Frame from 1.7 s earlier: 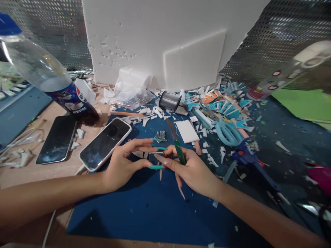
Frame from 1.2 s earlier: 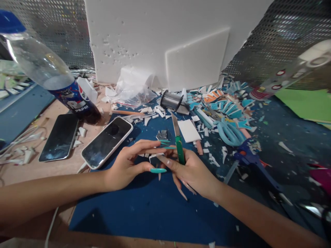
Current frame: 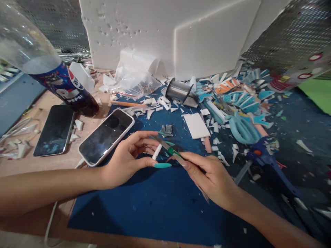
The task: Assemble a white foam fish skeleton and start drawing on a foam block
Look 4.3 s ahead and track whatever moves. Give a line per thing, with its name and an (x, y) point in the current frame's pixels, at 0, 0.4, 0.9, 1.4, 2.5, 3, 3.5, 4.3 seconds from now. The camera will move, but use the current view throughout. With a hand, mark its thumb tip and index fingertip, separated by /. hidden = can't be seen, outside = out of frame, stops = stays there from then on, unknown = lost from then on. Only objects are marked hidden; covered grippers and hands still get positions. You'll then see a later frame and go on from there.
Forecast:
green-handled craft knife: (174, 153) (173, 154) (173, 154) (170, 156) (171, 159) (168, 160) (166, 162) (166, 164)
left hand: (160, 163)/(157, 135) (160, 164)/(155, 135) (160, 162)/(154, 134) (161, 166)/(156, 137) (160, 165)/(154, 137) (162, 168)/(158, 139) (163, 169)/(160, 141) (162, 166)/(158, 139)
right hand: (180, 160)/(168, 157) (180, 160)/(169, 156) (180, 161)/(167, 158) (176, 164)/(163, 160) (178, 166)/(171, 177) (176, 168)/(166, 175) (173, 170)/(163, 175) (174, 174)/(168, 183)

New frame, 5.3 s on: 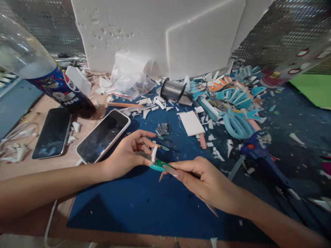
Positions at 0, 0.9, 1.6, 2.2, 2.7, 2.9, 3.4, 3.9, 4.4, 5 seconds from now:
green-handled craft knife: (162, 164) (181, 137) (202, 123) (200, 121) (201, 124) (200, 125) (193, 134) (201, 124) (195, 129) (194, 129)
small white foam piece with dark face: (154, 154) (157, 150) (153, 147) (155, 149) (149, 146) (150, 147) (148, 143) stops
left hand: (158, 164)/(154, 137) (159, 158)/(161, 135) (149, 147)/(159, 142) (154, 161)/(160, 137) (151, 155)/(150, 138) (151, 155)/(150, 139) (151, 151)/(146, 135) stops
right hand: (169, 170)/(160, 176) (178, 146)/(172, 147) (196, 132)/(196, 145) (196, 126)/(194, 136) (194, 130)/(196, 137) (195, 132)/(196, 142) (194, 141)/(187, 152) (201, 132)/(194, 142) (195, 136)/(188, 148) (195, 136)/(188, 147)

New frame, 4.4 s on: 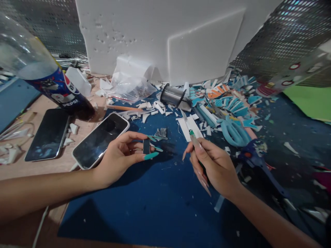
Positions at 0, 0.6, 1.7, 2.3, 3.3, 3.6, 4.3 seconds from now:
green-handled craft knife: (193, 136) (192, 135) (175, 153) (169, 158) (169, 160) (167, 162) (166, 162)
small white foam piece with dark face: (146, 147) (146, 146) (146, 148) (148, 153) (149, 158) (149, 160) (150, 157)
left hand: (150, 154)/(146, 139) (149, 155)/(146, 139) (149, 154)/(147, 130) (150, 160)/(149, 136) (150, 161)/(147, 144) (149, 164)/(149, 148) (152, 167)/(148, 132)
right hand: (193, 144)/(186, 154) (193, 143)/(186, 154) (177, 160)/(171, 169) (171, 164)/(167, 174) (171, 167)/(169, 176) (168, 169)/(169, 178) (167, 168)/(170, 182)

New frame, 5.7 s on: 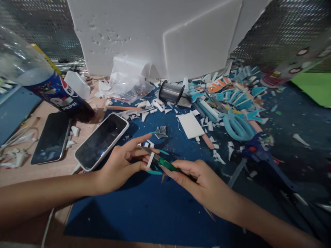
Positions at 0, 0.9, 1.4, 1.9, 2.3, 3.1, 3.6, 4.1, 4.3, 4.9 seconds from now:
green-handled craft knife: (165, 163) (164, 164) (163, 166) (163, 168) (163, 167) (160, 169) (160, 169) (166, 161) (179, 148) (187, 138)
small white foam piece with dark face: (151, 160) (151, 157) (150, 156) (151, 156) (152, 157) (151, 159) (151, 159) (150, 158) (151, 154) (146, 150)
left hand: (152, 166)/(153, 136) (151, 161)/(147, 128) (152, 161)/(148, 130) (151, 161)/(148, 129) (155, 168)/(147, 125) (152, 169)/(154, 136) (152, 169)/(154, 136) (154, 168)/(155, 135) (154, 165)/(156, 137) (148, 143)/(154, 148)
right hand: (166, 170)/(173, 185) (165, 171)/(169, 185) (163, 171)/(166, 186) (162, 174)/(163, 187) (164, 175)/(161, 186) (162, 176)/(160, 188) (162, 175)/(160, 186) (168, 167)/(165, 178) (180, 152)/(172, 163) (188, 146)/(178, 153)

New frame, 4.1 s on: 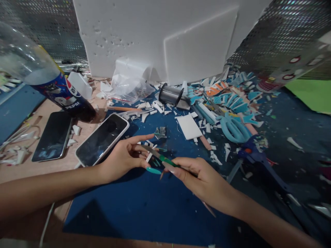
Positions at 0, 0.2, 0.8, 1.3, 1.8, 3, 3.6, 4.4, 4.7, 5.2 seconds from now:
green-handled craft knife: (165, 160) (177, 148) (185, 138) (180, 141) (176, 147) (170, 161) (168, 156) (166, 155) (165, 156) (163, 159)
small white foam piece with dark face: (149, 157) (150, 153) (146, 149) (148, 150) (151, 154) (152, 165) (150, 156) stops
left hand: (153, 167)/(154, 136) (153, 164)/(156, 136) (148, 142)/(154, 147) (153, 153)/(154, 145) (154, 162)/(158, 141) (155, 173)/(154, 155) (153, 164)/(148, 137) (152, 164)/(149, 136) (152, 164)/(151, 138) (152, 164)/(152, 140)
right hand: (167, 165)/(163, 177) (178, 151)/(171, 162) (186, 146)/(176, 153) (181, 150)/(173, 157) (177, 154)/(169, 162) (158, 170)/(156, 170) (175, 162)/(170, 164) (173, 160)/(169, 164) (171, 161)/(168, 169) (169, 163)/(165, 170)

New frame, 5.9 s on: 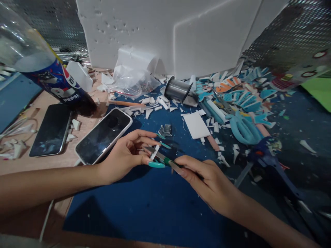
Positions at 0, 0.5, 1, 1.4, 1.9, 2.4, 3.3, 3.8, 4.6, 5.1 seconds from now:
green-handled craft knife: (168, 161) (166, 163) (166, 163) (165, 166) (168, 168) (185, 148) (187, 147) (185, 147) (193, 141) (192, 144)
left hand: (158, 161)/(155, 138) (159, 170)/(159, 135) (157, 164)/(158, 136) (157, 168)/(162, 146) (159, 170)/(165, 147) (155, 161)/(163, 143) (157, 160)/(155, 140) (155, 159)/(159, 138) (155, 155)/(156, 138) (157, 164)/(162, 153)
right hand: (174, 166)/(170, 174) (173, 168)/(168, 175) (173, 168)/(168, 176) (172, 170)/(167, 177) (176, 170)/(173, 181) (190, 154)/(183, 165) (191, 151)/(186, 164) (190, 151)/(186, 163) (198, 145)/(189, 155) (195, 146)/(188, 158)

